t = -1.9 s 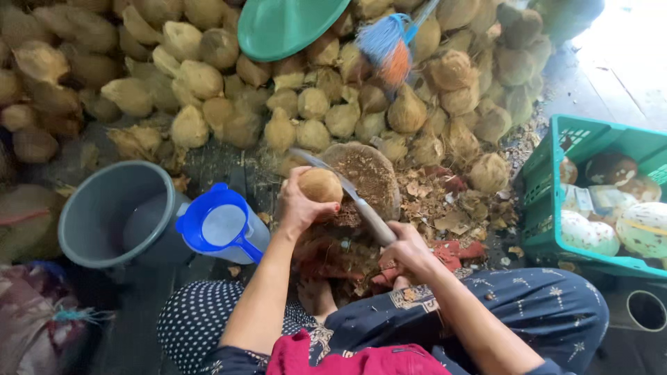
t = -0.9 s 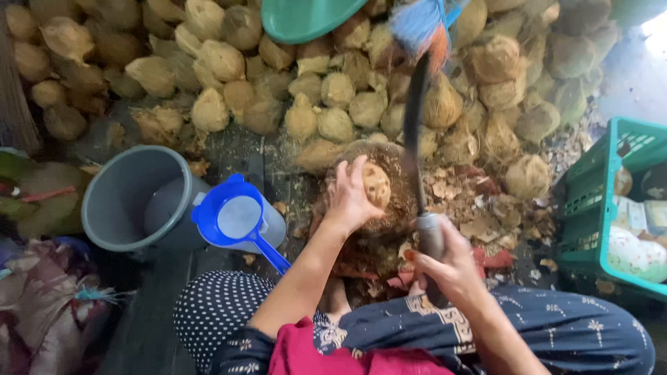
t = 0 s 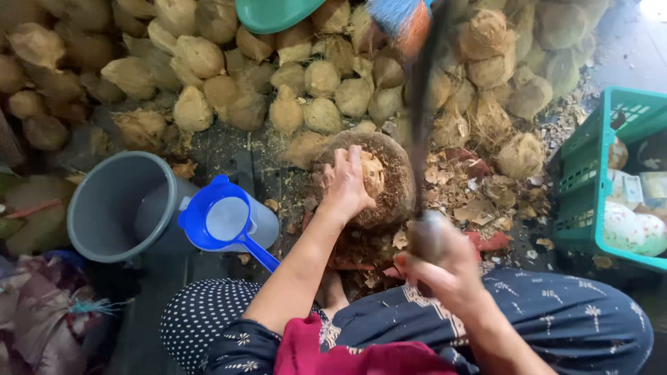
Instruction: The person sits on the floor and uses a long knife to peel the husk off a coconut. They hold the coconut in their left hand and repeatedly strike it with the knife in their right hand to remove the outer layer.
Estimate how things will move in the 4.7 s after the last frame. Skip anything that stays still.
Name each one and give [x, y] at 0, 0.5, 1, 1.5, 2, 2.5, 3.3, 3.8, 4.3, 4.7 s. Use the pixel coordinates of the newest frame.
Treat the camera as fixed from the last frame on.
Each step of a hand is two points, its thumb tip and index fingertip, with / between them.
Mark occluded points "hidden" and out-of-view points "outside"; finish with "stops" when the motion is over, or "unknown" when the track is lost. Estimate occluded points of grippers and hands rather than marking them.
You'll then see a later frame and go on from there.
long curved knife: [419, 172] [499, 179] [501, 188] [451, 169] [410, 202] [388, 190] [442, 194] [410, 202] [400, 198] [470, 177]
right hand: [397, 259]/[405, 237] [419, 250]/[438, 240] [414, 244]/[433, 233] [397, 241]/[401, 257] [385, 247]/[395, 251] [380, 249]/[391, 248] [394, 248]/[402, 252] [384, 248]/[392, 259] [386, 253]/[392, 247] [401, 235]/[415, 230]

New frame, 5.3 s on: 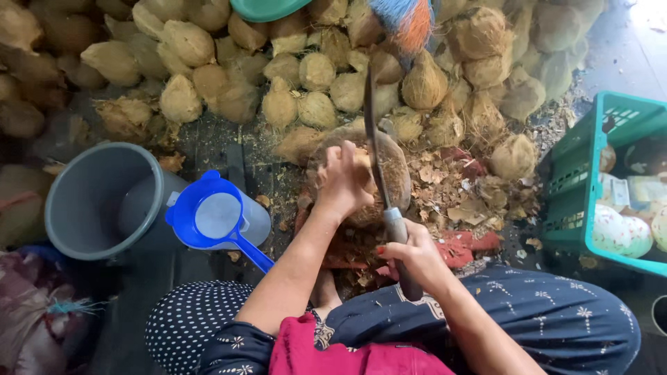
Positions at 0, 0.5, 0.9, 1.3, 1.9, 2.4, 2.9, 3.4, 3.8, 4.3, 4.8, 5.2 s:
long curved knife: [382, 187] [387, 186] [388, 195] [400, 203] [389, 184] [405, 175] [427, 167] [461, 162] [404, 177] [416, 164] [384, 189] [390, 197]
right hand: [377, 252]/[385, 246] [380, 252]/[390, 248] [383, 261]/[387, 255] [388, 256]/[395, 258] [381, 255]/[390, 248] [390, 251]/[398, 238] [396, 258]/[408, 251] [412, 259]/[423, 240] [387, 257]/[396, 249] [401, 248]/[407, 246] [375, 251]/[384, 245] [384, 247]/[388, 245]

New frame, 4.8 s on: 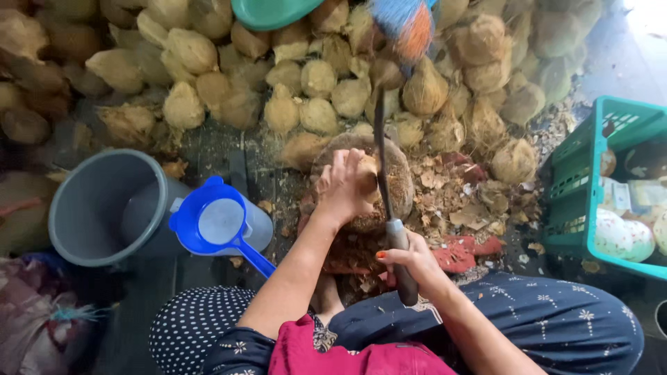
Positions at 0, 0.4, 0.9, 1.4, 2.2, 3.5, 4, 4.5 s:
long curved knife: [386, 196] [391, 203] [398, 211] [393, 192] [476, 177] [478, 168] [500, 172] [390, 201]
right hand: [377, 258]/[386, 251] [386, 254]/[389, 251] [381, 257]/[387, 245] [386, 256]/[394, 252] [402, 244]/[411, 244] [410, 258]/[424, 242] [415, 258]/[433, 244] [386, 256]/[391, 251]

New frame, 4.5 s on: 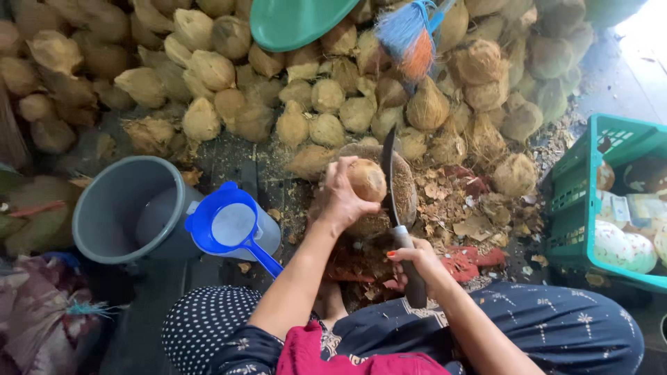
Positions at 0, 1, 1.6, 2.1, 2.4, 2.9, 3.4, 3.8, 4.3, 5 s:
long curved knife: [392, 206] [391, 200] [413, 186] [449, 175] [395, 211] [393, 204] [398, 206] [402, 199] [407, 210] [419, 187]
left hand: [375, 207]/[357, 161] [376, 210]/[363, 162] [377, 210]/[364, 165] [377, 207]/[365, 164] [378, 209]/[365, 167] [376, 209]/[361, 163] [380, 212]/[364, 162] [390, 215]/[380, 167] [385, 208]/[374, 161] [381, 213]/[376, 165]
right hand: [388, 258]/[393, 254] [388, 255]/[396, 252] [392, 257]/[399, 250] [405, 246]/[413, 251] [389, 265]/[394, 261] [386, 253]/[392, 252] [391, 258]/[397, 256] [391, 252]/[398, 250] [394, 259]/[402, 255] [405, 257]/[412, 247]

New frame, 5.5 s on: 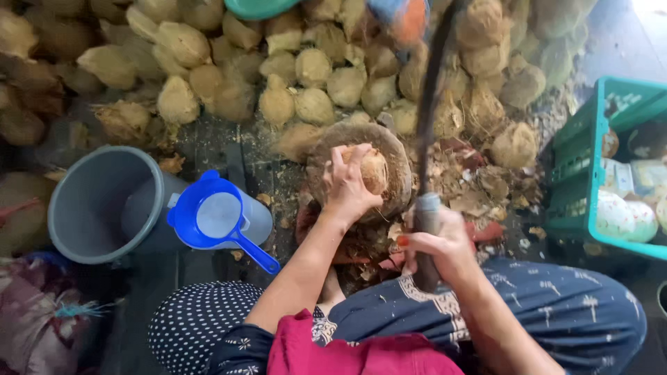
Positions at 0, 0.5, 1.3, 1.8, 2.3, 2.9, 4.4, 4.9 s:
round brown dehusked coconut: [366, 171] [354, 169] [365, 168] [347, 170] [357, 169] [357, 169] [361, 170] [363, 170]
long curved knife: [423, 161] [394, 190] [422, 169] [407, 174] [416, 164] [386, 190] [389, 177] [397, 190]
left hand: [376, 199]/[369, 151] [368, 194]/[346, 146] [374, 192]/[366, 147] [365, 194]/[336, 144] [372, 198]/[360, 146] stops
right hand: [399, 240]/[407, 236] [388, 240]/[394, 239] [385, 241]/[399, 236] [394, 236]/[401, 227] [386, 241]/[396, 237] [377, 242]/[384, 240] [384, 246]/[386, 236] [386, 236]/[393, 231]

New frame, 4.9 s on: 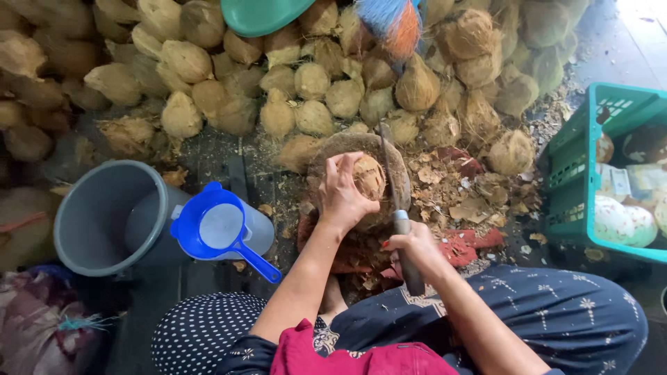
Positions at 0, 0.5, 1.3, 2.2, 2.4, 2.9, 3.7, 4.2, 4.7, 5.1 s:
round brown dehusked coconut: [363, 178] [360, 169] [357, 170] [359, 170] [358, 169] [356, 169] [360, 175] [359, 175] [357, 179] [347, 178]
long curved knife: [396, 198] [394, 195] [391, 196] [406, 178] [389, 194] [385, 191] [388, 192] [387, 190] [389, 196] [392, 210]
left hand: [373, 203]/[362, 157] [367, 198]/[362, 147] [370, 200]/[366, 149] [371, 200]/[367, 148] [371, 197]/[367, 147] [364, 198]/[363, 148] [367, 205]/[360, 156] [369, 205]/[360, 156] [372, 202]/[353, 161] [366, 207]/[338, 157]
right hand: [387, 244]/[394, 238] [385, 245]/[392, 240] [383, 247]/[386, 247] [391, 237]/[403, 225] [379, 242]/[384, 239] [380, 236]/[383, 236] [378, 243]/[384, 241] [375, 240]/[384, 239] [375, 238]/[382, 235] [384, 253]/[390, 245]

